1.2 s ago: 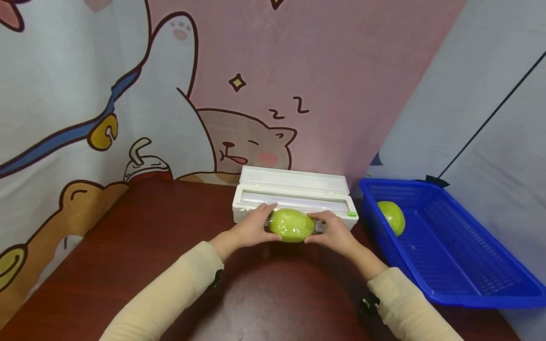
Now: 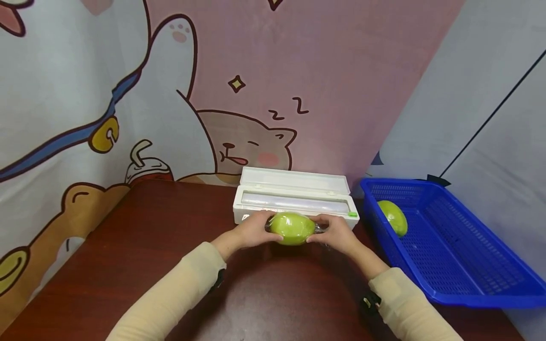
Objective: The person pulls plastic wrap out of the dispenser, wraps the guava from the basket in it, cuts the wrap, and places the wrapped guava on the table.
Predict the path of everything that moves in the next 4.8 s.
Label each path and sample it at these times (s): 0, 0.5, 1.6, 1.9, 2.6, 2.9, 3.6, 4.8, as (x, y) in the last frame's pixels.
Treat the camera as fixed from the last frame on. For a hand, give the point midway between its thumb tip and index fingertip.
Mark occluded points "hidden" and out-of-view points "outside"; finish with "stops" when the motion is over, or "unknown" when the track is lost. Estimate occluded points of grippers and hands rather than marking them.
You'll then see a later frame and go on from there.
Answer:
right hand: (312, 231) (312, 232) (311, 236) (312, 236) (316, 238) (318, 238) (323, 240) (310, 241)

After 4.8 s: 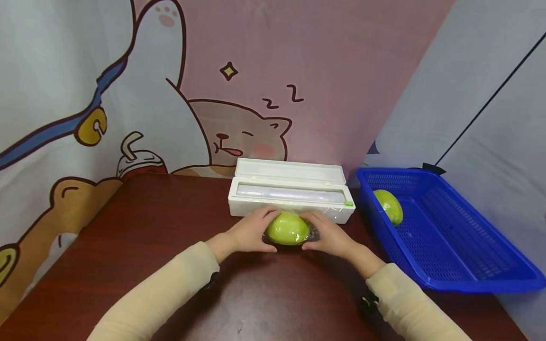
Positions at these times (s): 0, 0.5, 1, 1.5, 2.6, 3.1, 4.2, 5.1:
left hand: (285, 228) (285, 226) (285, 226) (285, 222) (282, 219) stops

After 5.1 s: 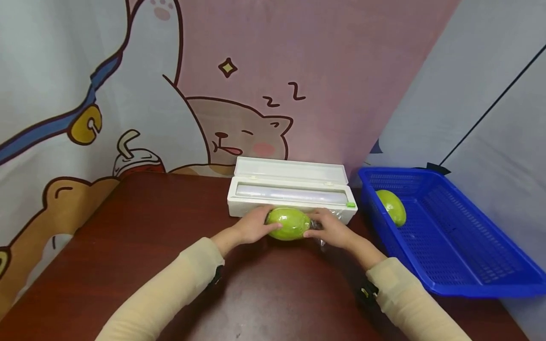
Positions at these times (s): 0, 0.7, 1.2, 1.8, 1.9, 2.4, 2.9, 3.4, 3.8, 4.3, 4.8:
clear plastic wrap sheet: (292, 222) (289, 225) (292, 224) (289, 224) (287, 223) (287, 221) (293, 221) (302, 224) stops
left hand: (285, 217) (285, 222) (285, 223) (283, 222) (283, 222) (283, 222) (283, 221) (294, 204) (326, 185) (338, 184) (347, 193)
right hand: (307, 227) (308, 228) (336, 208) (351, 204) stops

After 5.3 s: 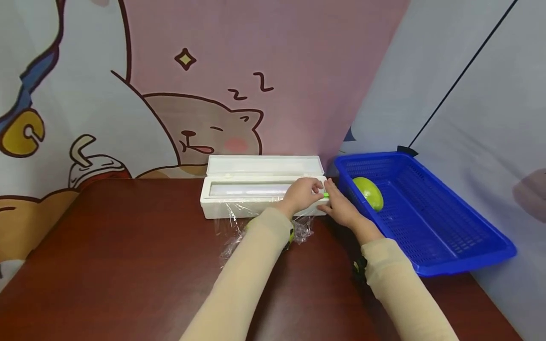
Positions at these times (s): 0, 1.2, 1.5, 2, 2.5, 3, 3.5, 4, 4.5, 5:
small green slide cutter: (326, 195) (323, 195) (314, 196) (312, 196) (305, 196) (298, 196) (297, 195) (295, 196) (294, 196) (274, 195)
left hand: (329, 193) (326, 195) (319, 195) (316, 196) (309, 196) (302, 196) (302, 197) (300, 198) (297, 197) (278, 197)

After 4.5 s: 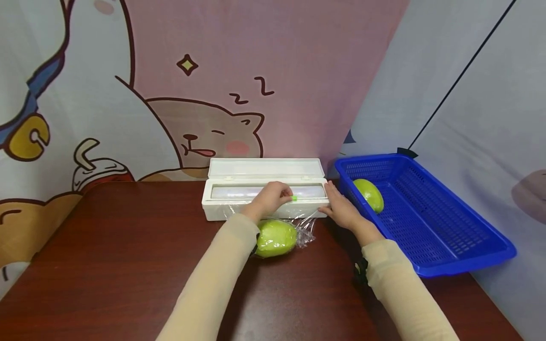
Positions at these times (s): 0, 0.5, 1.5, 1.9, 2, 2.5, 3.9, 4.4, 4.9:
clear plastic wrap sheet: (277, 230) (277, 230) (277, 230) (277, 230) (277, 230) (277, 230) (262, 238) (265, 238) (267, 238)
small green slide cutter: (294, 198) (274, 198) (239, 199) (229, 198) (219, 199) (208, 199) stops
left hand: (298, 199) (279, 199) (244, 200) (232, 200) (223, 199) (212, 199) (234, 213) (229, 219) (232, 231)
right hand: (328, 195) (328, 196) (328, 196) (328, 195) (328, 195) (328, 195) (327, 207) (327, 214) (327, 222)

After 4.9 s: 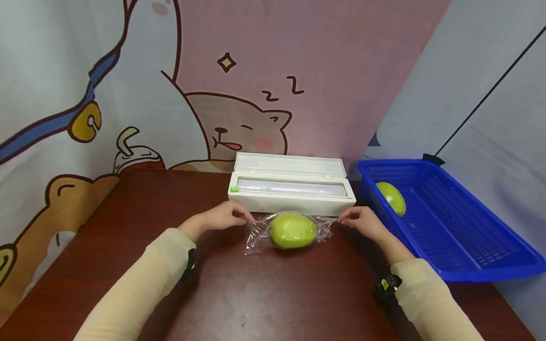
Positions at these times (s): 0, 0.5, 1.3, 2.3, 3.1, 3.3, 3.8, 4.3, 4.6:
clear plastic wrap sheet: (291, 230) (291, 232) (292, 233) (295, 233) (291, 232) (288, 232) (289, 233) (281, 236) (281, 235)
left hand: (256, 222) (259, 216) (290, 229) (299, 229) (296, 227) (295, 225) (298, 224) (276, 215) (268, 218)
right hand: (347, 221) (352, 226) (310, 233) (335, 225) (322, 218) (314, 224) (304, 229) (302, 230) (300, 233)

